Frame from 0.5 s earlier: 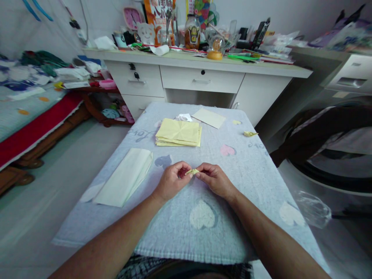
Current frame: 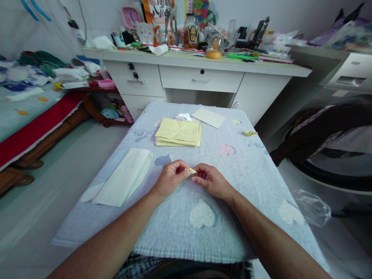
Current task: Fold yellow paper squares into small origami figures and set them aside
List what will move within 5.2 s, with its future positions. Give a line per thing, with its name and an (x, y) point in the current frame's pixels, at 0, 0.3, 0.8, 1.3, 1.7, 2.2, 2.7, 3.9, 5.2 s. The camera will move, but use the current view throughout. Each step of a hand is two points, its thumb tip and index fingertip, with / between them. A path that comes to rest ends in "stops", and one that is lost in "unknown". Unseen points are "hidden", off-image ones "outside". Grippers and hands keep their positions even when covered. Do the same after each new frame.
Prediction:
right hand: (191, 178)/(191, 176) (193, 173)/(195, 179) (195, 171)/(196, 175) (196, 170)/(193, 174) (196, 170)/(193, 173) (196, 170)/(193, 167) (196, 172)/(191, 166) (194, 172)/(190, 171) (192, 175)/(194, 179)

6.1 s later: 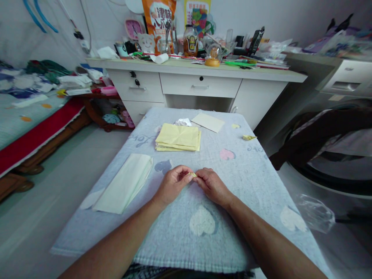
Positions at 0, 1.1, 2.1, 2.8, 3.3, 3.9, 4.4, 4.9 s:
left hand: (192, 175)/(192, 174) (186, 169)/(186, 171) (197, 184)/(192, 166) (194, 179)/(194, 172) (196, 180)/(194, 184) (195, 178)/(193, 176) (196, 181)/(195, 176) (193, 181)/(195, 175)
right hand: (192, 178)/(196, 184) (200, 173)/(198, 175) (202, 173)/(200, 174) (201, 174)/(201, 176) (197, 177)/(199, 182) (198, 180)/(198, 181) (196, 179)/(198, 181) (194, 179)/(197, 180)

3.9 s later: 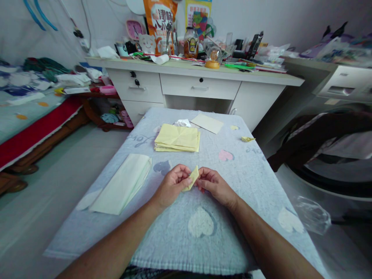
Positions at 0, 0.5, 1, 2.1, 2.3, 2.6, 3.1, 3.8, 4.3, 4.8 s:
left hand: (194, 179)/(191, 177) (195, 182)/(194, 177) (192, 182)/(194, 176) (193, 180)/(196, 177) (193, 180)/(195, 177) (191, 177)/(190, 171) (197, 185)/(196, 173) (187, 171)/(186, 169) (190, 174)/(188, 171) (193, 180)/(190, 171)
right hand: (197, 181)/(197, 182) (195, 180)/(197, 182) (193, 180)/(196, 181) (194, 178)/(198, 179) (194, 178)/(201, 176) (196, 177)/(198, 177) (199, 179)/(199, 183) (195, 182)/(200, 176) (201, 176)/(198, 177) (203, 177)/(197, 175)

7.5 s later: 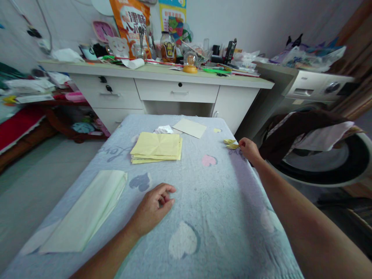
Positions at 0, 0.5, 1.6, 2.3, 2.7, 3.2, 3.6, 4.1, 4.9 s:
yellow paper sheet: (156, 145) (156, 145) (156, 145) (156, 145) (156, 145) (156, 145) (157, 145) (157, 143) (166, 169)
left hand: (173, 199)/(175, 193) (173, 200)/(176, 194) (173, 199)/(175, 193) (173, 199)/(175, 194) (173, 200)/(175, 194) (166, 192)/(169, 189) (165, 192)/(169, 189) (165, 193)/(169, 190) (162, 189)/(167, 183)
right hand: (242, 147)/(239, 146) (234, 146)/(231, 141) (209, 142)/(216, 140) (209, 143)/(216, 139) (206, 145)/(211, 140) (176, 158)/(174, 146) (174, 156)/(173, 155) (176, 152)/(175, 154) (179, 196)/(172, 190)

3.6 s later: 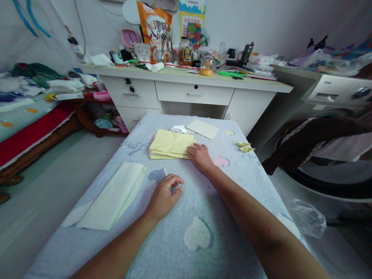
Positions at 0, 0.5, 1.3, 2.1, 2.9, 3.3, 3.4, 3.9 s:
yellow paper sheet: (173, 143) (173, 141) (182, 166) (193, 186) (190, 180) stops
left hand: (180, 187)/(184, 185) (180, 188)/(184, 185) (177, 184)/(181, 179) (180, 190)/(184, 184) (182, 186)/(179, 170) (179, 185)/(182, 176) (179, 186)/(185, 184) (177, 185)/(184, 180)
right hand: (188, 155)/(187, 154) (189, 151)/(188, 152) (194, 192)/(187, 186) (208, 193)/(202, 189) (208, 178)/(206, 183) (207, 180)/(207, 172) (206, 182)/(206, 177) (206, 183)/(203, 183)

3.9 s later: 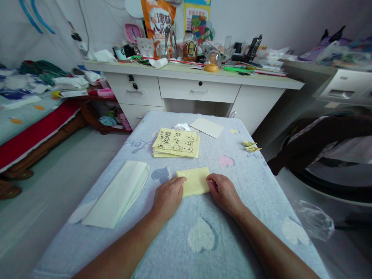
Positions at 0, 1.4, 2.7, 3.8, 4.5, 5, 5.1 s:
left hand: (181, 185)/(187, 179) (181, 184)/(186, 177) (181, 182)/(185, 176) (192, 191)/(191, 179) (185, 193)/(191, 179) (174, 195)/(187, 181) (174, 194)/(187, 181)
right hand: (210, 183)/(207, 183) (210, 181)/(206, 180) (210, 180)/(206, 179) (198, 189)/(203, 183) (189, 190)/(201, 178) (205, 188)/(212, 164) (210, 187)/(216, 164)

